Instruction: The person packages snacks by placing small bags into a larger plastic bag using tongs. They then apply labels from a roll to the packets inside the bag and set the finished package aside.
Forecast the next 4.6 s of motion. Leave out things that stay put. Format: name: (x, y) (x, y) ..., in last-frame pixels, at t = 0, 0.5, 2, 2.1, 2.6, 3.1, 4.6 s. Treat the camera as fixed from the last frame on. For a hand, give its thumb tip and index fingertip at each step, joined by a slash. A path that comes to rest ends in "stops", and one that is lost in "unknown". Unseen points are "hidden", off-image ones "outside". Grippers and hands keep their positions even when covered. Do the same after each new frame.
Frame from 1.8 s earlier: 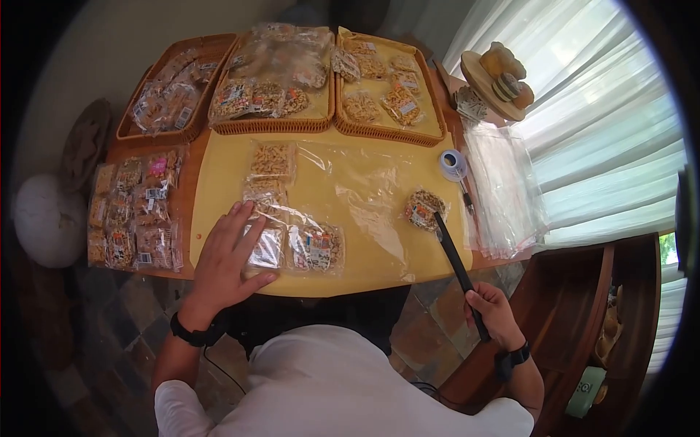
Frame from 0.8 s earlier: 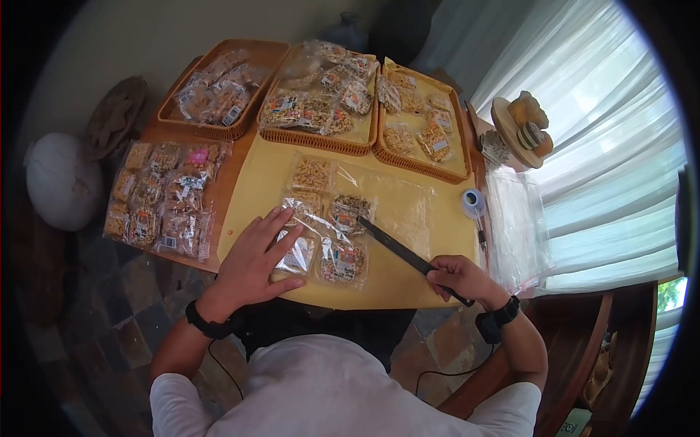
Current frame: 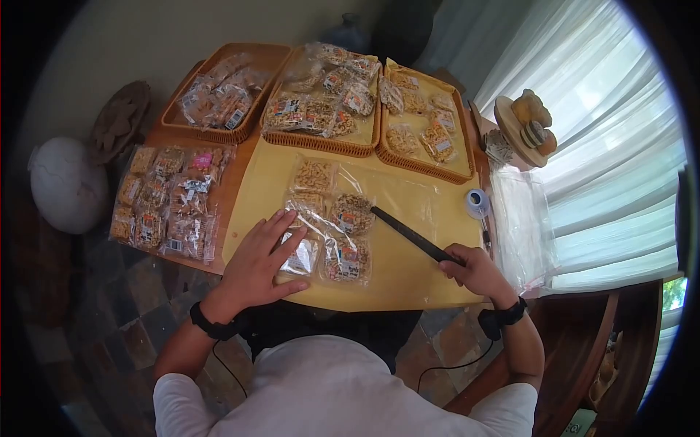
black tongs: (424, 244) (503, 213) (467, 175) (480, 198) (479, 308) (470, 298) (448, 270)
multicolored snack packet: hidden hidden (424, 118) (439, 135) (458, 253) (445, 244) (390, 199)
right hand: (440, 266)/(445, 268) (513, 229)/(514, 237) (473, 182)/(468, 194) (487, 210)/(479, 218) (487, 327)/(479, 329) (472, 319)/(468, 322) (459, 284)/(448, 289)

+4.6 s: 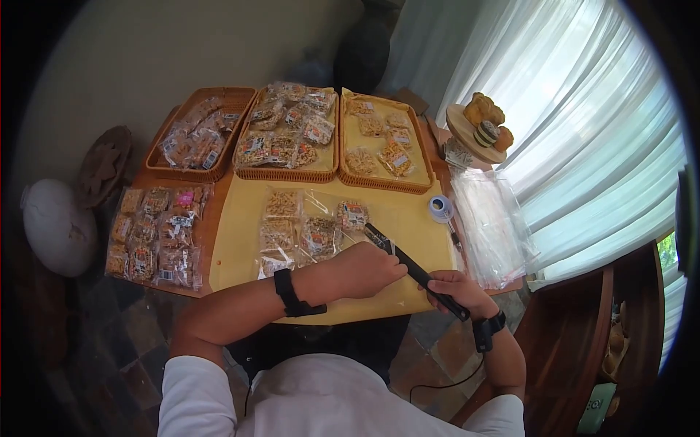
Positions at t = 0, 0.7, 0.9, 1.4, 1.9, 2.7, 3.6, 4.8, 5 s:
black tongs: (417, 272) (404, 266) (408, 264) (405, 256) (398, 249) (386, 231) (457, 256) (246, 121) (245, 120)
multicolored snack packet: (352, 215) (335, 207) (325, 207) stops
left hand: (385, 276)/(384, 273) (314, 247)/(315, 237) (318, 254)/(320, 233) (309, 243)/(315, 217) (310, 248)/(322, 214) (317, 258)/(320, 217) (335, 266)/(323, 213) (257, 284)/(247, 239) (261, 286)/(248, 240)
right hand: (429, 283)/(420, 290) (419, 281)/(417, 287) (420, 279)/(418, 284) (418, 273)/(418, 275) (413, 266)/(413, 269) (410, 243)/(407, 228) (477, 273)/(477, 267) (255, 120)/(265, 123) (260, 119)/(268, 123)

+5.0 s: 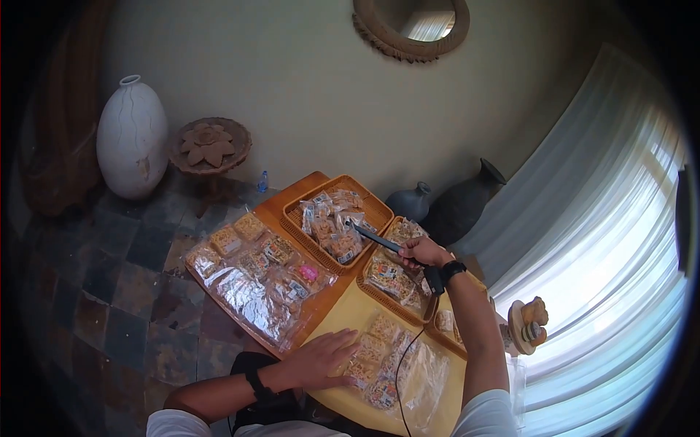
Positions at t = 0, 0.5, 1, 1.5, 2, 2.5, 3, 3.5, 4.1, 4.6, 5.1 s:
black tongs: (386, 243) (418, 247) (486, 404) (464, 424) (460, 407) (448, 407) (445, 433) (437, 418) (442, 413) (468, 365) (392, 261)
pinkish-brown snack packet with barcode: (350, 223) (391, 212) (481, 380) (453, 405) (434, 398) (421, 410) (419, 406) (413, 403) (407, 400) stops
left hand: (354, 382)/(359, 344) (351, 391)/(365, 353) (349, 385)/(366, 351) (357, 385)/(369, 348) (358, 383)/(371, 347) (363, 384)/(369, 345) (358, 392)/(372, 352) (354, 392)/(367, 360) (349, 391)/(360, 355) (353, 383)/(357, 346) (352, 383)/(353, 343)
right hand: (398, 251)/(402, 258) (423, 255)/(420, 265) (491, 422)/(487, 425) outside (473, 422)/(474, 416) (467, 415)/(468, 407) outside (448, 432)/(451, 427) (452, 432)/(457, 425) (473, 378)/(460, 380) (393, 262)/(397, 278)

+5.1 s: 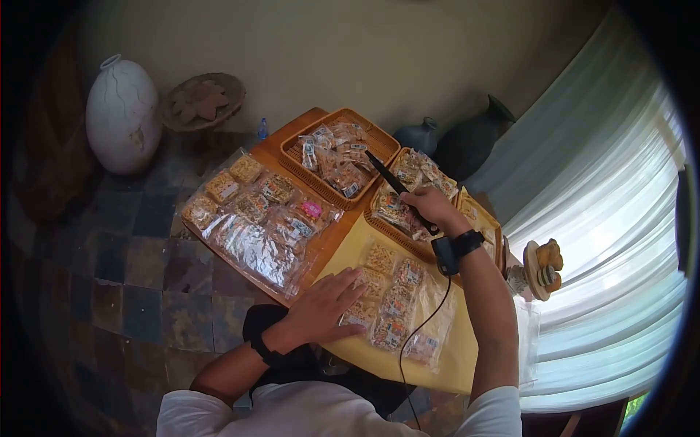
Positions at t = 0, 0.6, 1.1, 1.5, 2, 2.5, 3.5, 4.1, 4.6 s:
black tongs: (400, 191) (399, 173) (393, 175) (402, 187) (442, 213) (478, 362) (464, 363) (469, 348) (468, 344)
pinkish-brown snack packet with barcode: hidden hidden (356, 156) (364, 156) (403, 155) (477, 310) (453, 320) (436, 314) (434, 314)
right hand: (402, 193)/(407, 210) (409, 178)/(413, 189) (399, 183)/(404, 194) (404, 190)/(405, 201) (447, 225)/(443, 232) (481, 377)/(476, 380) (470, 379)/(467, 381) (477, 366)/(479, 362) (477, 366)/(481, 360)

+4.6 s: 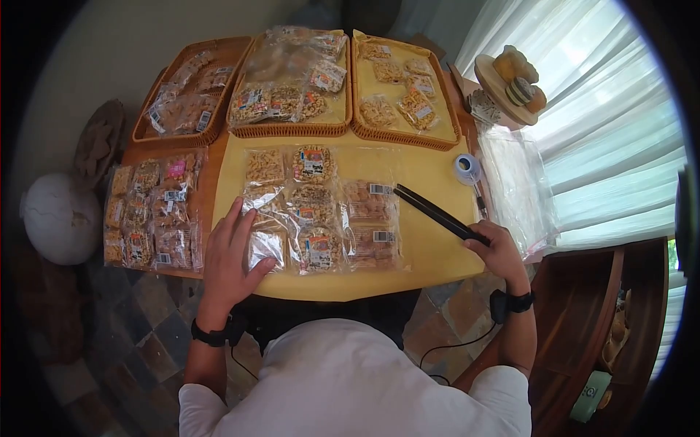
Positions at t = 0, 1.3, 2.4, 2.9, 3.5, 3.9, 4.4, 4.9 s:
black tongs: (443, 216) (259, 91) (243, 50) (211, 68) (224, 67) (242, 59) (460, 177) (455, 233)
pinkish-brown snack packet with barcode: hidden hidden hidden (172, 79) (178, 79) (188, 58) (389, 119) (416, 183)
left hand: (275, 259)/(250, 211) (269, 268)/(250, 222) (255, 269)/(241, 222) (256, 268)/(242, 223) (256, 267)/(242, 223) (262, 268)/(244, 222) (270, 266)/(249, 215) (271, 266)/(253, 215)
right hand: (467, 244)/(470, 233) (272, 94)/(284, 105) (249, 44)/(267, 50) (216, 64)/(229, 69) (226, 72)/(236, 78) (244, 61)/(249, 68) (473, 202)/(469, 206) (461, 251)/(460, 257)

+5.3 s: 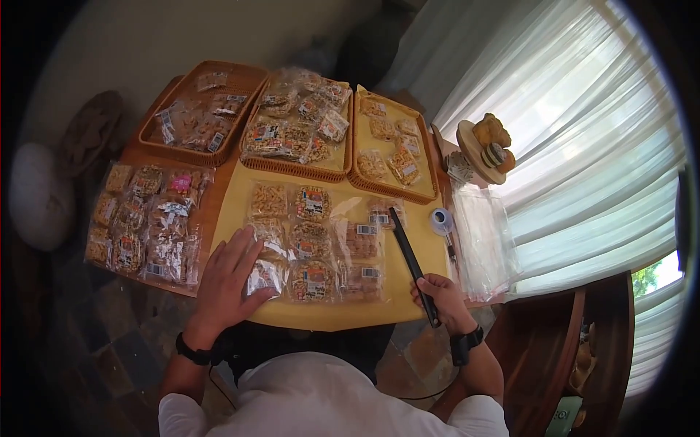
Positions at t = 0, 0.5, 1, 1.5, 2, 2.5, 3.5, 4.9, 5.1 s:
black tongs: (413, 265) (412, 271) (415, 273) (404, 277) (424, 271) (420, 256) (427, 247) (443, 260) (443, 260)
pinkish-brown snack packet with barcode: (385, 213) (389, 216) (399, 220) (391, 222) (389, 218) (371, 212) stops
roll of white labels: (441, 221) (441, 221) (441, 221) (441, 221) (441, 221) (441, 221) (441, 221) (369, 228) (367, 226)
left hand: (271, 292)/(258, 242) (295, 304)/(291, 246) (361, 271)/(365, 235) (362, 271)/(370, 234) (360, 273)/(370, 229) (359, 285)/(369, 232) (378, 255)/(383, 213) (387, 242)/(385, 244) (384, 231)/(382, 237)
right hand: (418, 279)/(414, 286) (416, 283)/(412, 291) (416, 283)/(412, 294) (408, 292)/(405, 304) (433, 293)/(437, 300) (431, 277)/(437, 272) (427, 272)/(435, 268) (403, 243)/(393, 238) (402, 253)/(397, 242)

